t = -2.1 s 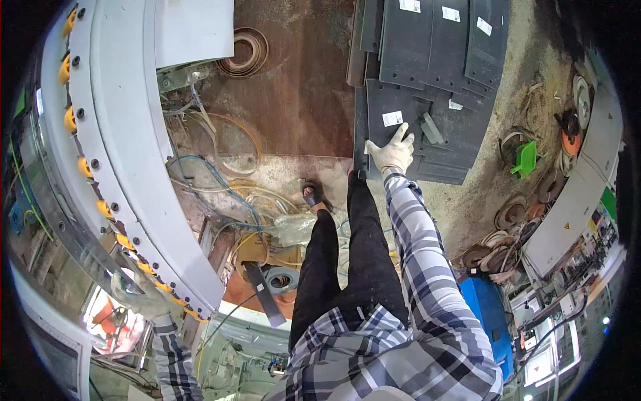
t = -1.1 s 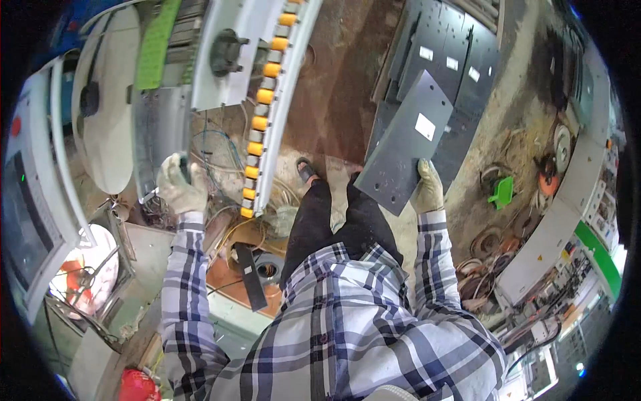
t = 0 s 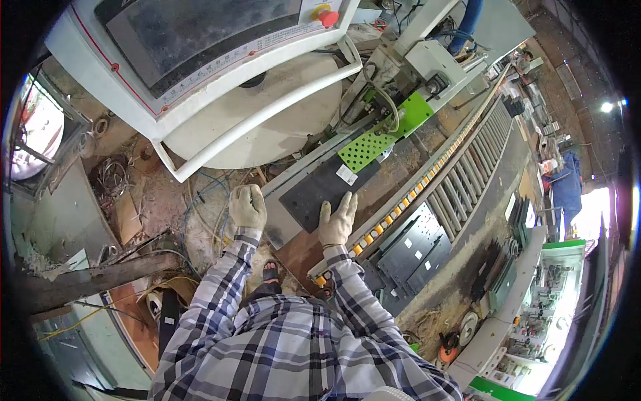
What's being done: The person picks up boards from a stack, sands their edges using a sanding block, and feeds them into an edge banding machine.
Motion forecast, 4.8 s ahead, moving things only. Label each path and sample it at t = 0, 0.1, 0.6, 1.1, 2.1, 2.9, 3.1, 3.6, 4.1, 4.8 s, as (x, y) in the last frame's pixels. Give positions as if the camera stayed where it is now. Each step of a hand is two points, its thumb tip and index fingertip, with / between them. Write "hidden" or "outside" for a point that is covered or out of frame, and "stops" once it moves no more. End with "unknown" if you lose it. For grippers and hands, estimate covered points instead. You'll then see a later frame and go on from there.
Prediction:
short dark board with white label: (329, 186) (326, 181) (344, 159) hidden hidden hidden hidden hidden hidden hidden
short dark board with label near its end: (360, 278) (360, 278) (360, 278) (360, 278) (366, 277) (384, 232) (352, 219) (348, 222) (316, 187) (333, 167)
left hand: (256, 187)/(255, 189) (255, 188)/(254, 189) (256, 189)/(254, 192) (261, 190)/(253, 192) (257, 172)/(235, 158) (280, 183)/(263, 184) (281, 183)/(265, 184) (280, 183)/(265, 184) (276, 178)/(266, 183) (268, 172)/(261, 180)
right hand: (327, 202)/(351, 192) (328, 196)/(349, 184) (358, 173)/(373, 164) (369, 233)/(378, 224) (345, 281)/(364, 285) (356, 271)/(387, 249) (335, 252)/(367, 229) (358, 238)/(374, 224) (315, 220)/(337, 205) (331, 193)/(353, 185)

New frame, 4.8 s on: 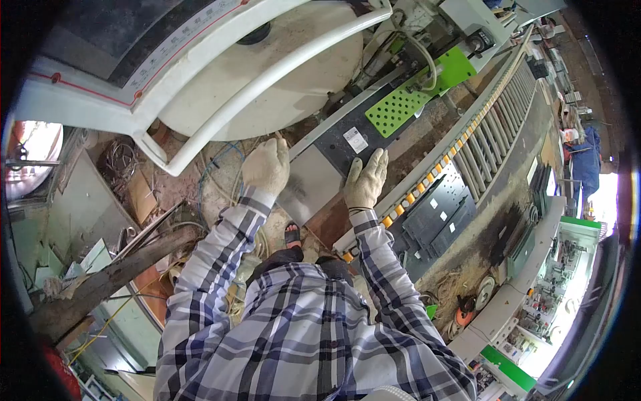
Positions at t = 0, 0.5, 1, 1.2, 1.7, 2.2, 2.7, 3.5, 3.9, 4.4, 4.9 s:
short dark board with label near its end: (361, 131) (379, 115) hidden hidden hidden hidden hidden hidden hidden hidden hidden
long dark board with white label: (427, 211) (427, 211) (427, 211) (427, 211) (427, 211) (427, 211) (427, 211) (427, 211) (427, 208) (410, 219) (428, 231)
sanding block with black grip: (402, 260) (402, 260) (402, 260) (402, 260) (403, 256) (422, 231) (417, 112) (406, 105) stops
left hand: (283, 141)/(275, 149) (282, 141)/(275, 150) (274, 140)/(260, 140) (258, 135)/(246, 131) (209, 123)/(199, 109) (260, 142)/(247, 144) (279, 142)/(267, 152) (242, 141)/(227, 138) (196, 135)/(188, 120) (191, 137)/(184, 121) (250, 143)/(238, 140)
right hand: (358, 161)/(382, 150) (383, 138)/(404, 130) (414, 219)/(425, 212) (400, 260)/(405, 258) (396, 260)/(411, 255) (431, 234)/(428, 224) (425, 116)/(429, 117) (412, 235)/(412, 239) (407, 218)/(419, 215) (409, 231)/(411, 241) (434, 251)/(417, 250)

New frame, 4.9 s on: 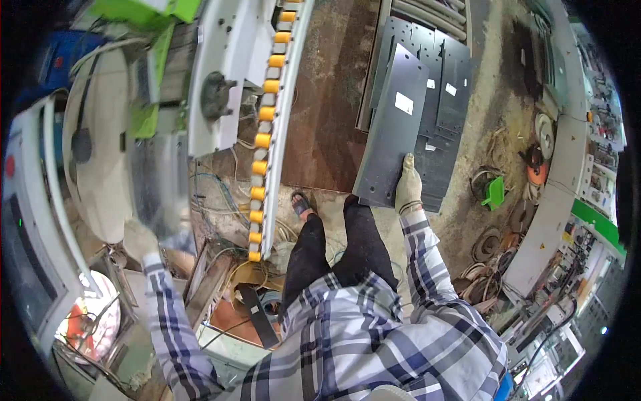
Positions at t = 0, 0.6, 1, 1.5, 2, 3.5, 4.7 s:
long dark board with white label: (396, 122) (271, 185) (203, 201) (158, 182) (189, 128) hidden hidden
long dark board with white label: (431, 92) (431, 92) (431, 92) (431, 92) (431, 92) (428, 93) (422, 158)
left hand: (133, 220)/(132, 221) (243, 309)/(246, 282) (185, 292)/(191, 274) (169, 278)/(150, 276) (134, 222)/(147, 220) (115, 240)/(108, 238) (134, 218)/(141, 217)
right hand: (411, 151)/(393, 160) (295, 240)/(287, 226) (218, 185)/(223, 171) (181, 182)/(179, 150) (181, 140)/(186, 108) (409, 137)/(418, 128) (435, 194)/(423, 190)

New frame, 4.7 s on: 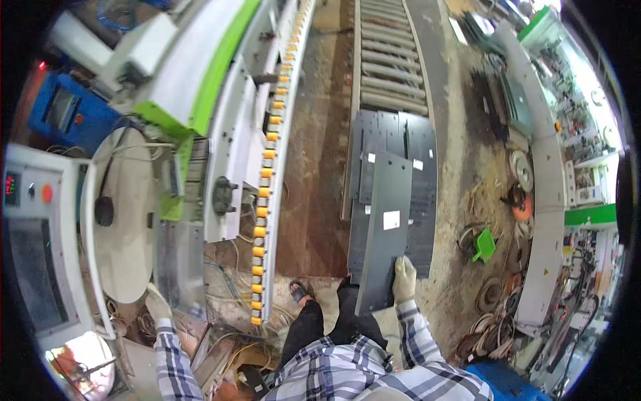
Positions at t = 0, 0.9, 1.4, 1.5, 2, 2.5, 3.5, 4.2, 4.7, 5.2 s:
long dark board with white label: (386, 233) (243, 296) (168, 330) (173, 333) (174, 343) (173, 347) (179, 342) (166, 338) (144, 339) (137, 332)
sanding block with black grip: (168, 176) (168, 176) (168, 176) (168, 176) (143, 235) (114, 326) (118, 317) (164, 343) (252, 367) (222, 357)
left hand: (150, 284)/(154, 286) (151, 281)/(162, 286) (131, 330)/(146, 308) (139, 330)/(156, 314) (146, 342)/(163, 328) (140, 346)/(155, 333) (147, 339)/(160, 333) (123, 346)/(129, 324) (98, 351)/(104, 327) (93, 350)/(103, 325)
right hand: (399, 258)/(391, 258) (289, 344)/(301, 320) (179, 256)/(173, 243) (140, 149)/(150, 124) (143, 245)/(126, 215) (113, 334)/(91, 315) (126, 327)/(97, 313) (171, 352)/(148, 334) (266, 377)/(234, 364) (234, 365)/(207, 355)

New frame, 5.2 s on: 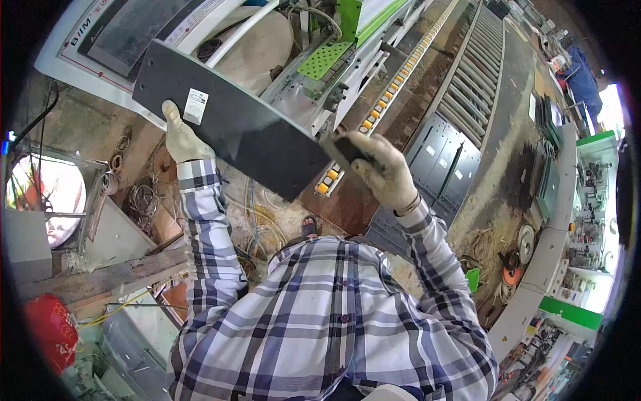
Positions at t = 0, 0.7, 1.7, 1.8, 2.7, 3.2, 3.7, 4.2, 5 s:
long dark board with white label: (228, 120) (248, 116) (313, 100) (318, 87) (277, 48) (294, 57) (314, 73) (311, 97) (307, 141)
sanding block with black grip: (347, 155) (353, 176) (361, 118) (352, 105) (380, 142) (374, 157) (372, 98) (363, 162) (346, 150)
left hand: (163, 101)/(187, 99) (196, 83)/(208, 96) (289, 79)/(297, 64) (325, 106)/(314, 81) (271, 59)/(265, 63) (281, 75)/(273, 85) (302, 98)/(293, 91) (303, 145)/(286, 126) (291, 169)/(280, 151)
right hand: (359, 162)/(352, 136) (362, 185)/(356, 158) (348, 131)/(362, 108) (338, 117)/(361, 90) (375, 152)/(392, 123) (373, 162)/(389, 133) (374, 111)/(391, 86) (360, 172)/(377, 143) (331, 153)/(350, 133)

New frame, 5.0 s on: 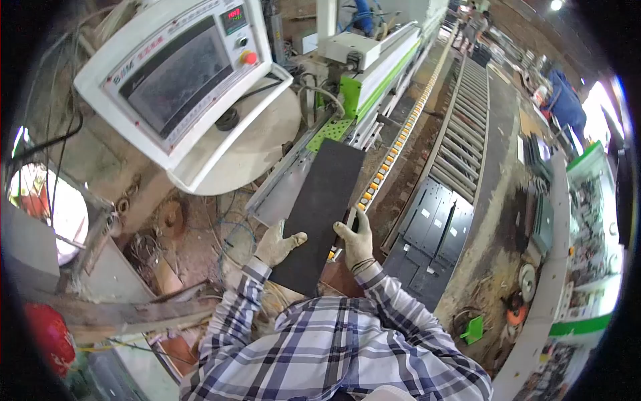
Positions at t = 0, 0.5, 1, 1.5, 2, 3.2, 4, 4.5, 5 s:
long dark board with white label: (319, 214) (304, 190) (295, 175) (309, 157) hidden hidden hidden hidden hidden
sanding block with black grip: (352, 221) (330, 206) (350, 197) (410, 237) (416, 315) (418, 284) stops
left hand: (307, 238)/(295, 221) (297, 226)/(276, 199) (299, 210)/(298, 195) (327, 177)/(322, 164) (369, 224)/(362, 200) (361, 221)/(350, 197) (360, 222)/(349, 199) (363, 222)/(350, 199) (434, 227)/(426, 231)
right hand: (339, 224)/(354, 206) (315, 205)/(331, 195) (337, 199)/(349, 187) (401, 231)/(405, 227) (430, 300)/(425, 301) (435, 261)/(445, 263) (430, 245)/(443, 249) (433, 244)/(432, 244) (428, 276)/(424, 269)

